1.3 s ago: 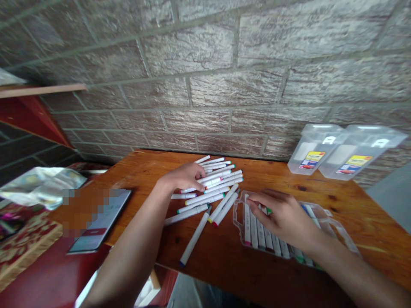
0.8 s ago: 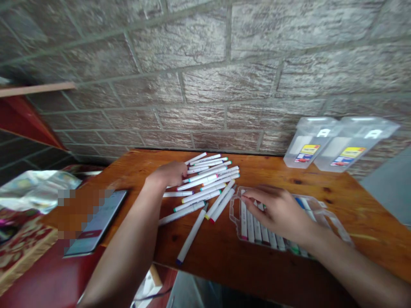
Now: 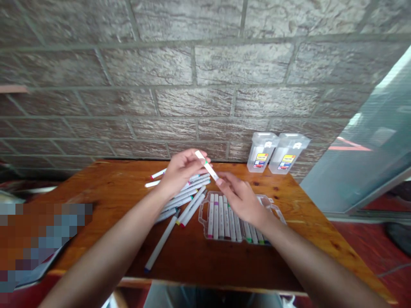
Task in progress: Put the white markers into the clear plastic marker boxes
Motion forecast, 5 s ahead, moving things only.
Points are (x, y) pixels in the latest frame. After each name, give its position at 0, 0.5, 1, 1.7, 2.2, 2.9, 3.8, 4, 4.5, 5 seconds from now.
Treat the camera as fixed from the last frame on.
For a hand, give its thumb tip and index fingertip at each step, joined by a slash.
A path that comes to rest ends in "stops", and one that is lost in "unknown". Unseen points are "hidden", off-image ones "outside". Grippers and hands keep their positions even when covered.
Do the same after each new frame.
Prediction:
white marker with green band: (209, 169) (229, 181) (227, 180) (231, 179) (231, 181) stops
left hand: (209, 160)/(205, 156) (219, 177)/(218, 178) (211, 173)/(216, 174) (216, 185)/(220, 175) (212, 181)/(219, 180) (216, 185)/(220, 181) (213, 186)/(219, 177) (211, 183)/(219, 179) (213, 184)/(219, 183) (218, 195)/(219, 183)
right hand: (217, 181)/(214, 184) (231, 181)/(227, 181) (233, 180)/(233, 183) (238, 175)/(239, 181) stops

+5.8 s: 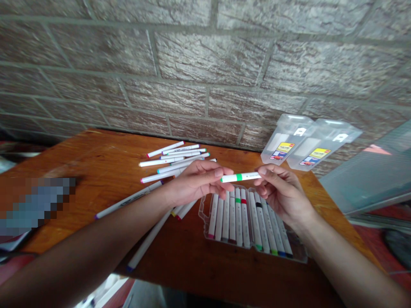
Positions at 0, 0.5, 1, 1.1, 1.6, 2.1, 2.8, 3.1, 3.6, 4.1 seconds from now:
left hand: (223, 174)/(231, 173) (226, 174)/(231, 175) (230, 190)/(231, 175) (230, 187)/(231, 174) (223, 173)/(228, 170) (228, 178)/(229, 170) (228, 175)/(229, 170) (230, 176)/(228, 171) stops
right hand: (260, 169)/(258, 174) (260, 170)/(258, 173) (260, 170)/(258, 174) (260, 170)/(258, 174) (260, 169)/(260, 173) (261, 168)/(261, 171) (258, 170)/(257, 173) (256, 171)/(255, 173) (254, 171)/(253, 174) (248, 176)/(247, 177)

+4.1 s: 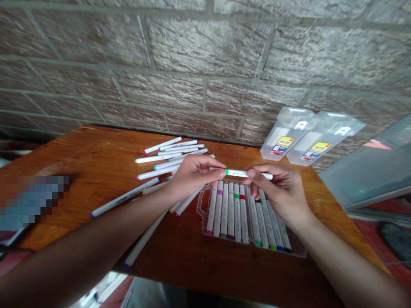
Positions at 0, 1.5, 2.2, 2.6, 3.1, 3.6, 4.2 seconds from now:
white marker with green band: (240, 174) (238, 179) (232, 169) (233, 168) (233, 168) (235, 172) (243, 183)
left hand: (229, 175)/(227, 172) (231, 176)/(230, 177) (222, 160)/(223, 163) (220, 157)/(222, 161) (219, 158)/(221, 161) (228, 169)/(227, 168) (234, 190)/(239, 184)
right hand: (246, 171)/(245, 172) (239, 182)/(239, 178) (250, 174)/(247, 168) (257, 169)/(249, 165) (258, 172)/(249, 166) (247, 175)/(244, 171) (232, 186)/(241, 189)

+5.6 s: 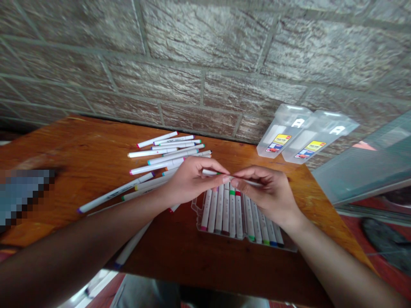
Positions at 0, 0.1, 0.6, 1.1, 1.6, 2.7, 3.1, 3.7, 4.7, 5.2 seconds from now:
white marker with green band: (231, 177) (231, 177) (230, 166) (230, 164) (230, 163) (242, 154) (243, 155) (238, 156) (239, 177) (240, 180)
left hand: (231, 179)/(230, 180) (230, 177)/(229, 178) (224, 162)/(221, 166) (223, 158)/(219, 166) (222, 158)/(218, 165) (215, 153)/(226, 147) (217, 155)/(228, 147) (218, 153)/(221, 151) (229, 176)/(228, 175) (230, 181)/(230, 180)
right hand: (231, 183)/(231, 180) (232, 182)/(231, 179) (247, 168)/(244, 166) (255, 166)/(249, 161) (254, 168)/(249, 160) (267, 151)/(261, 156) (263, 151)/(256, 159) (263, 153)/(259, 157) (234, 181)/(237, 177) (233, 183)/(235, 182)

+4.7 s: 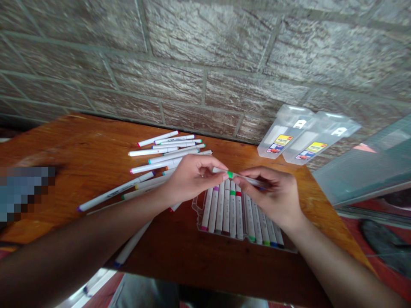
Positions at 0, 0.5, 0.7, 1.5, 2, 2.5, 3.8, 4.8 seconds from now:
white marker with green band: (240, 178) (241, 181) (240, 182) (237, 177) (235, 168) (232, 163) (240, 160) (244, 159)
left hand: (230, 177)/(229, 175) (231, 181)/(231, 180) (231, 183)/(231, 182) (233, 178)/(230, 179) (225, 164)/(224, 166) (222, 159)/(221, 164) (222, 155)/(225, 155) (227, 165)/(230, 154)
right hand: (235, 182)/(238, 177) (234, 184)/(236, 182) (233, 185)/(234, 182) (235, 182)/(237, 177) (245, 171)/(245, 168) (256, 167)/(252, 162) (264, 156)/(261, 158) (264, 155)/(263, 159)

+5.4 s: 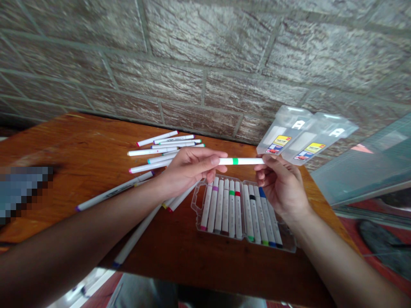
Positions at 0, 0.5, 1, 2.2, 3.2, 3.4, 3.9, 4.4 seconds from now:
white marker with green band: (244, 161) (242, 161) (243, 161) (235, 172) (233, 178) (234, 175) (232, 167) (230, 162)
left hand: (225, 161)/(228, 156) (224, 160)/(226, 157) (224, 164)/(227, 155) (227, 169)/(221, 169) (230, 178)/(226, 179) (229, 172)/(225, 175) (223, 162)/(218, 164) (220, 155)/(214, 161)
right hand: (262, 155)/(260, 159) (264, 156)/(261, 159) (264, 156)/(262, 159) (236, 176)/(241, 173) (231, 184)/(233, 180) (234, 179)/(235, 175) (247, 169)/(247, 167) (254, 166)/(250, 162)

